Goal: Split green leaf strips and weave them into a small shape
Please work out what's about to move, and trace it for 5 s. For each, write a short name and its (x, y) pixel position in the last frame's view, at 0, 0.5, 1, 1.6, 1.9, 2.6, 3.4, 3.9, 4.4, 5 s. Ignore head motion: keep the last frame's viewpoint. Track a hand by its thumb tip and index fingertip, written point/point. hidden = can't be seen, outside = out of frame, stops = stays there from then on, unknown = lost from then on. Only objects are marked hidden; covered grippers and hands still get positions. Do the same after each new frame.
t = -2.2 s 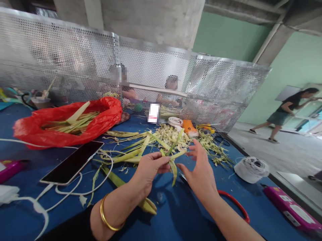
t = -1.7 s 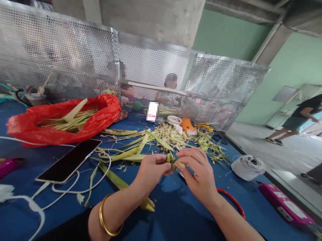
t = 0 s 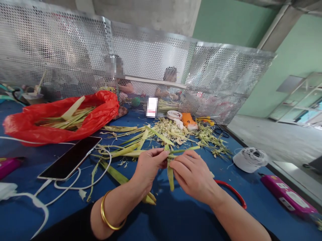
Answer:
green woven leaf strip piece: (169, 155) (170, 155) (170, 154) (166, 152) (159, 147) (170, 158) (177, 157) (172, 154) stops
left hand: (174, 151)/(171, 155) (173, 152)/(171, 151) (172, 152)/(171, 150) (168, 148)/(165, 145) (162, 143)/(159, 142) (174, 155)/(171, 155) (180, 158)/(180, 158) (174, 154)/(172, 152) (174, 155)/(172, 153) (175, 156)/(173, 155)
right hand: (175, 168)/(169, 168) (172, 162)/(175, 164) (175, 162)/(175, 168) (167, 162)/(170, 168) (170, 164)/(168, 179) (173, 171)/(167, 169) (180, 154)/(184, 161) (181, 156)/(180, 155) (181, 163)/(173, 163) (180, 159)/(184, 171)

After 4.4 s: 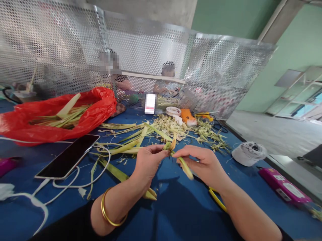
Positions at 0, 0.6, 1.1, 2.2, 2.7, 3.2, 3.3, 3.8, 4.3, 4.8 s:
green woven leaf strip piece: (171, 150) (172, 150) (174, 155) (188, 172) (190, 175) (167, 143) (164, 142) (166, 146) stops
left hand: (173, 151)/(172, 149) (174, 152)/(173, 151) (176, 161)/(179, 163) (188, 177)/(193, 181) (193, 183)/(197, 190) (172, 143)/(170, 145) (170, 142)/(169, 143) (173, 145)/(171, 145) (170, 142)/(169, 147) (173, 146)/(167, 154)
right hand: (180, 158)/(173, 158) (180, 154)/(183, 167) (177, 154)/(181, 161) (187, 139)/(184, 144) (179, 148)/(177, 152) (182, 143)/(183, 146) (178, 147)/(179, 151) (163, 170)/(162, 182) (176, 157)/(177, 160) (177, 154)/(178, 165)

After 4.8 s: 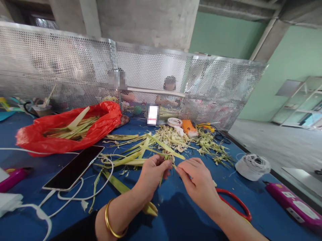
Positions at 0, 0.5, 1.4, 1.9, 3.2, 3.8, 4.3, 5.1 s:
green woven leaf strip piece: (168, 160) (175, 170) (179, 173) (177, 175) (170, 160) (170, 162) (171, 162) (176, 170)
left hand: (175, 159)/(169, 167) (182, 167)/(178, 172) (186, 175)/(173, 184) (186, 181)/(179, 194) (176, 163)/(176, 156) (177, 165)/(175, 165) (176, 160)/(172, 166) (179, 162)/(178, 175)
right hand: (179, 168)/(180, 179) (179, 162)/(178, 167) (182, 159)/(185, 168) (176, 168)/(177, 172) (171, 179)/(179, 191) (179, 167)/(178, 174) (180, 166)/(180, 178) (178, 164)/(178, 167)

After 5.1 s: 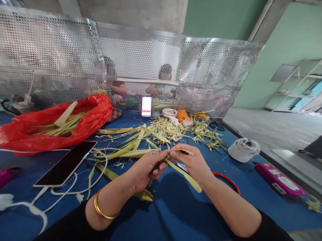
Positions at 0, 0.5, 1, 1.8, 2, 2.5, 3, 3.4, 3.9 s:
green woven leaf strip piece: (168, 157) (169, 158) (168, 164) (166, 157) (170, 159) (165, 149) (164, 149) (162, 146) (166, 151)
left hand: (170, 150)/(171, 162) (177, 159)/(171, 168) (181, 166)/(180, 179) (169, 147)/(170, 162) (175, 157)/(170, 172) (167, 150)/(167, 144) (167, 151)/(164, 145) (164, 146)/(163, 146) (169, 150)/(165, 157)
right hand: (170, 152)/(170, 155) (170, 151)/(173, 158) (167, 159)/(171, 163) (174, 146)/(172, 148) (170, 151)/(173, 157) (172, 156)/(174, 162) (163, 163)/(171, 173) (173, 151)/(173, 149) (169, 161)/(173, 173)

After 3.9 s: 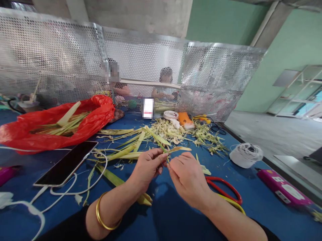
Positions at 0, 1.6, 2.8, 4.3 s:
left hand: (170, 153)/(166, 160) (165, 149)/(169, 155) (172, 157)/(176, 164) (172, 158)/(172, 155)

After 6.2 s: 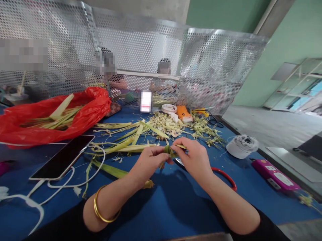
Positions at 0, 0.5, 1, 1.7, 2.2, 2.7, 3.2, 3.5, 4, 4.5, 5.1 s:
green woven leaf strip piece: (169, 151) (164, 146) (163, 144) (163, 149) (165, 147) (166, 147) (167, 148) (170, 151) (173, 158) (177, 165) (178, 171)
left hand: (172, 156)/(176, 157) (167, 148)/(168, 149) (165, 145)/(164, 145) (166, 147)/(159, 146) (168, 149)/(162, 148) (169, 149)/(163, 148) (168, 151)/(164, 150) (170, 155)/(167, 154) (171, 161)/(172, 158) (178, 173)/(179, 178) (186, 182)/(183, 184)
right hand: (174, 146)/(174, 149) (171, 149)/(171, 151) (173, 148)/(168, 145) (169, 153)/(166, 153) (172, 149)/(175, 155) (172, 150)/(177, 156) (175, 152)/(178, 157) (174, 152)/(176, 157) (174, 147)/(177, 156) (174, 144)/(176, 149) (171, 146)/(173, 151)

